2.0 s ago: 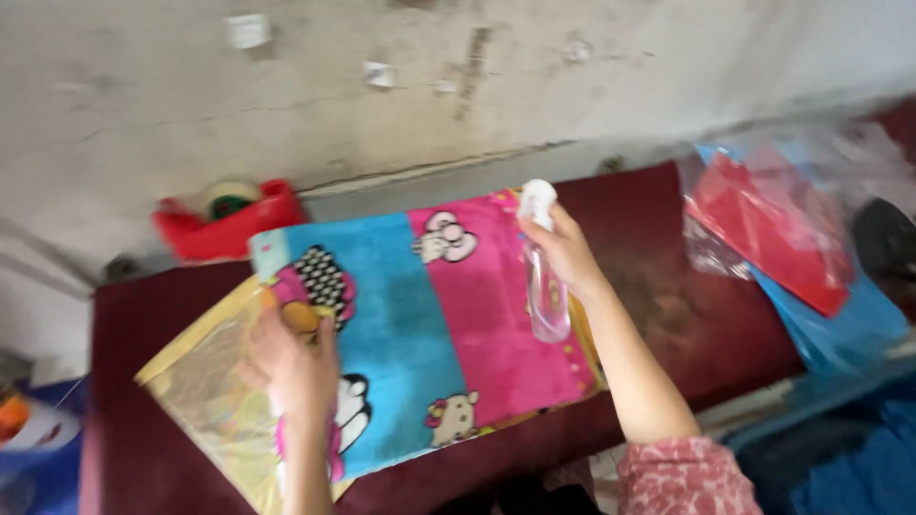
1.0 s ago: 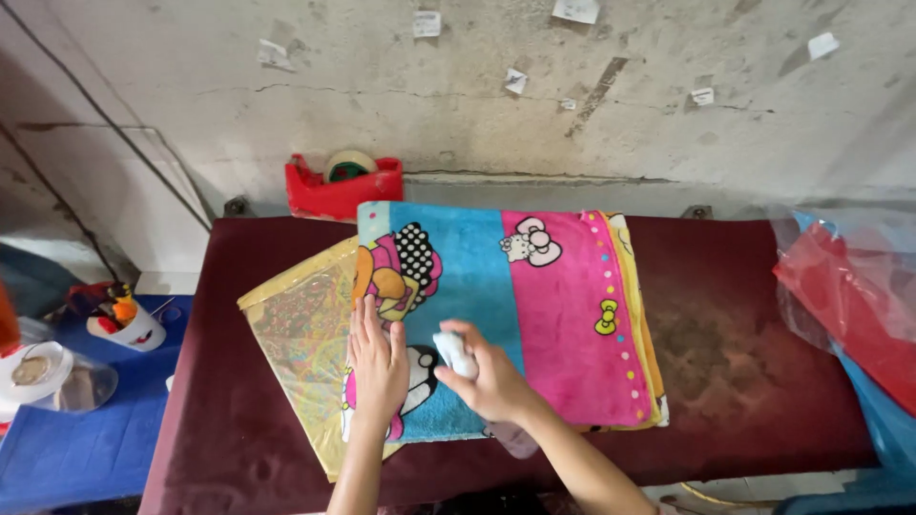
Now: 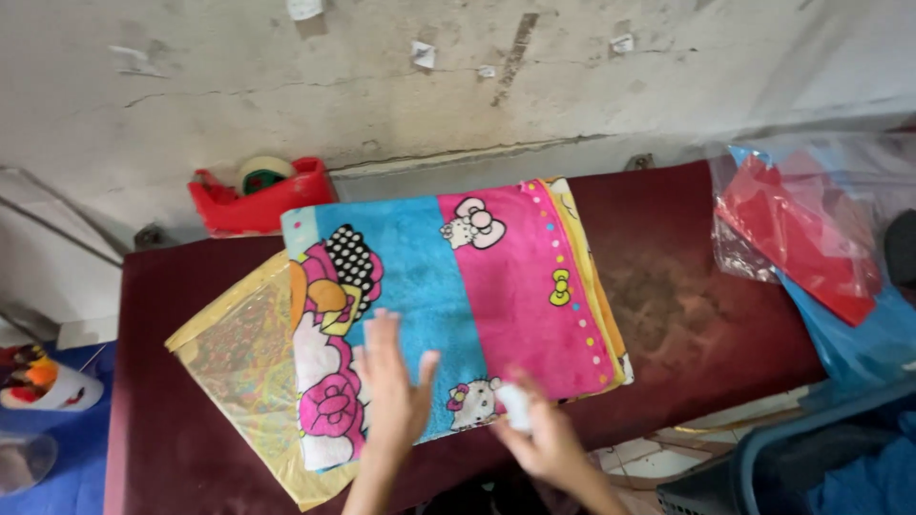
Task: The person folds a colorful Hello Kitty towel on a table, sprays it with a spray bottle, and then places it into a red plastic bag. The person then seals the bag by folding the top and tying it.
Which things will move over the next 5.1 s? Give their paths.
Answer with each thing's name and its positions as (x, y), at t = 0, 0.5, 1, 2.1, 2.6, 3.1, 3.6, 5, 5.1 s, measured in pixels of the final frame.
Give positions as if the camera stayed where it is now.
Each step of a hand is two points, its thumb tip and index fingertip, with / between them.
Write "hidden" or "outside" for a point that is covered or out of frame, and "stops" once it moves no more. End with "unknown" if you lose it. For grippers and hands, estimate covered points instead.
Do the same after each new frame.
colorful Hello Kitty towel: (451, 315) (451, 315) (459, 307) (457, 297) (446, 320) (446, 320) (448, 317) (370, 320) (369, 319)
clear spray bottle with white trigger: (520, 418) (648, 432) (572, 351) (499, 420) (679, 338) (668, 298) stops
left hand: (433, 354)/(394, 315) (572, 379)/(584, 335) (415, 212)/(430, 208) (439, 183)/(461, 176) (587, 422)/(599, 369) (568, 400)/(584, 357) (552, 304)/(525, 274) (370, 355)/(319, 323) (370, 362)/(317, 329)
right hand: (498, 425)/(511, 380) (647, 384)/(678, 359) (578, 305)/(593, 272) (475, 386)/(475, 359) (672, 285)/(720, 271) (619, 286)/(642, 275) (580, 315)/(565, 273) (289, 278)/(274, 240) (292, 282)/(277, 244)

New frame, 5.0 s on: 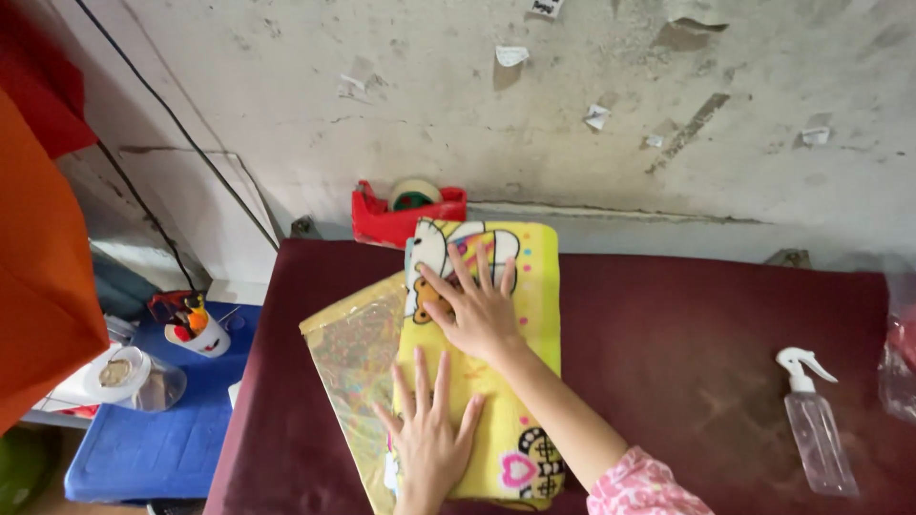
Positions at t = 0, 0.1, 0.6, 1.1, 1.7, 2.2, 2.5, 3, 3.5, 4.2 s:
colorful Hello Kitty towel: (482, 360) (480, 358) (485, 360) (545, 346) (542, 371) (534, 376) (535, 363) (536, 363) (533, 360) (539, 366)
left hand: (480, 397)/(441, 352) (477, 404)/(434, 356) (450, 376)/(421, 339) (539, 442)/(579, 401) (427, 444)/(419, 437) (419, 362)/(413, 369) (419, 329)/(409, 335) (508, 343)/(487, 297) (507, 337)/(480, 291) (443, 359)/(400, 337)
right hand: (426, 303)/(422, 265) (425, 307)/(421, 268) (449, 301)/(454, 260) (690, 371)/(656, 346) (659, 405)/(661, 383) (669, 369)/(656, 364) (661, 363)/(666, 350) (556, 353)/(571, 312) (552, 348)/(566, 308) (670, 431)/(677, 417)

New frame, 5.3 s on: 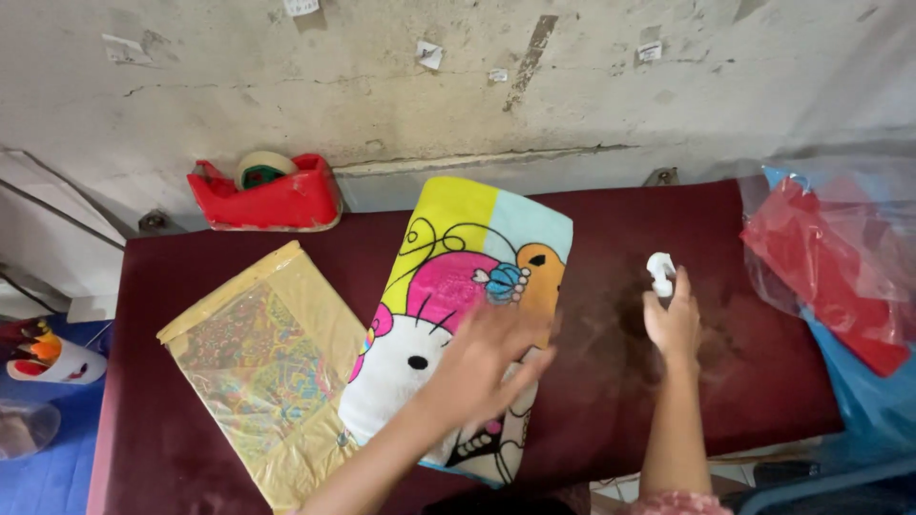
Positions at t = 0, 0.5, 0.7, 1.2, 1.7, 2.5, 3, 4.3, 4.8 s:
clear spray bottle with white trigger: (666, 298) (566, 302) (533, 356) (576, 374) (597, 262) (600, 284) stops
red plastic bag: (826, 272) (826, 272) (826, 272) (826, 272) (826, 272) (826, 272) (824, 240) (458, 234) (379, 252)
left hand: (540, 370)/(535, 349) (492, 281)/(470, 232) (411, 242)/(399, 209) (465, 286)/(446, 241) (524, 300)/(509, 242) (670, 281)/(675, 234) (692, 320)/(702, 283) (380, 239)/(413, 213) (295, 274)/(324, 267)
right hand: (646, 293)/(688, 269) (536, 259)/(555, 209) (490, 323)/(506, 270) (561, 331)/(585, 285) (586, 245)/(614, 226) (722, 266)/(758, 244) (790, 322)/(822, 317) (588, 278)/(575, 231) (543, 91)/(559, 33)

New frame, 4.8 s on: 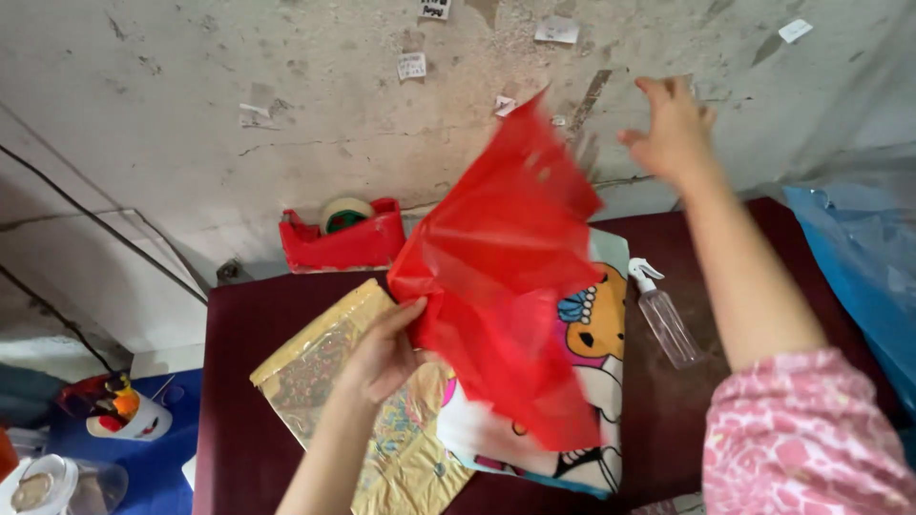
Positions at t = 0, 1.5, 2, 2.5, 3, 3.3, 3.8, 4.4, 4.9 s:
red plastic bag: (504, 279) (537, 292) (548, 275) (543, 267) (536, 245) (547, 242) (549, 246) (539, 254) (528, 260)
left hand: (413, 302)/(434, 296) (481, 386)/(454, 378) (515, 336)/(530, 303) (519, 293)/(514, 288) (531, 286)/(522, 269) (532, 291)/(535, 273) (521, 283)/(532, 275) (531, 299)/(526, 282) (533, 283)/(544, 272)
right hand: (626, 135)/(641, 87) (602, 300)/(605, 267) (623, 273)/(623, 242) (623, 245)/(625, 223) (584, 275)/(577, 267) (586, 274)/(585, 264) (582, 285)/(570, 278) (569, 304)/(567, 284) (561, 267)/(556, 253)

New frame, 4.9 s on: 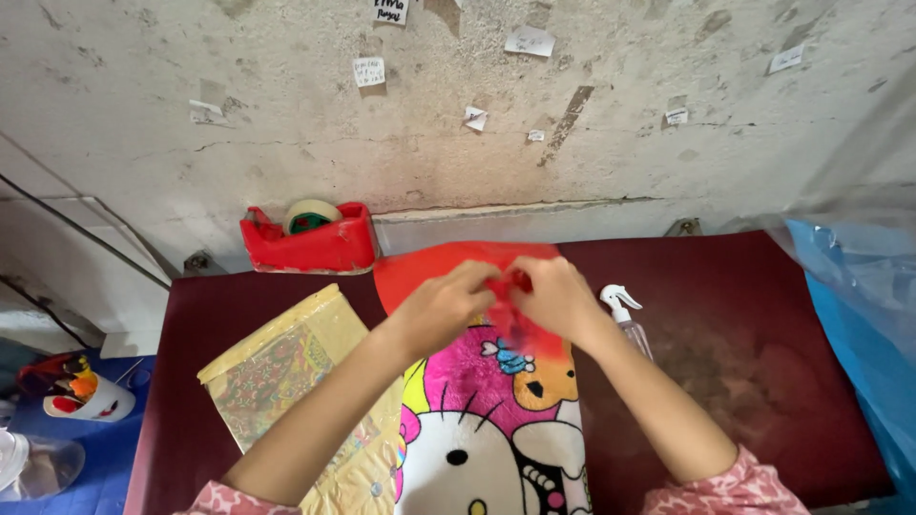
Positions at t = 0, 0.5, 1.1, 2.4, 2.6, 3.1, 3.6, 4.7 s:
colorful Hello Kitty towel: (491, 408) (491, 408) (491, 408) (495, 334) (488, 339) (488, 380) stops
red plastic bag: (472, 286) (486, 233) (474, 236) (471, 250) (471, 250) (488, 240) (489, 229) (477, 266)
left hand: (477, 310)/(488, 299) (395, 252)/(403, 241) (411, 245)/(407, 228) (427, 283)/(439, 284) (429, 295)/(439, 296) (414, 289)/(419, 276) (418, 271)/(433, 229) (409, 304)/(402, 294)
right hand: (510, 294)/(507, 278) (574, 244)/(571, 230) (549, 250)/(548, 245) (549, 308)/(557, 295) (548, 317)/(556, 301) (553, 289)/(558, 273) (560, 258)/(555, 255) (552, 291)/(564, 284)

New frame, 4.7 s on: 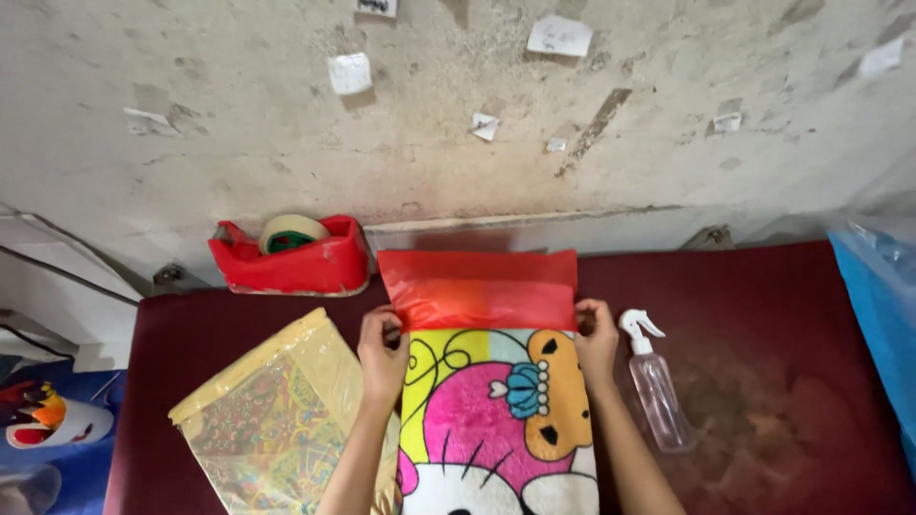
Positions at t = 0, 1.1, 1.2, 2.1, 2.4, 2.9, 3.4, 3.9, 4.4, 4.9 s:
red plastic bag: (481, 289) (497, 307) (499, 309) (510, 308) (510, 312) (514, 308) (513, 316) (489, 317) (494, 293) (497, 320)
left hand: (404, 330)/(396, 321) (402, 357)/(399, 345) (400, 369)/(398, 358) (548, 417)/(543, 378) (397, 368)/(389, 347) (420, 343)/(415, 328) (418, 360)/(423, 362) (404, 391)/(401, 389) (406, 369)/(400, 358) (538, 438)/(536, 375)
right hand: (566, 316)/(581, 308) (586, 364)/(596, 355) (588, 375)/(598, 368) (589, 384)/(594, 381) (578, 382)/(588, 364) (575, 360)/(579, 345) (586, 382)/(580, 375) (573, 404)/(567, 389) (581, 401)/(584, 372) (564, 395)/(560, 348)

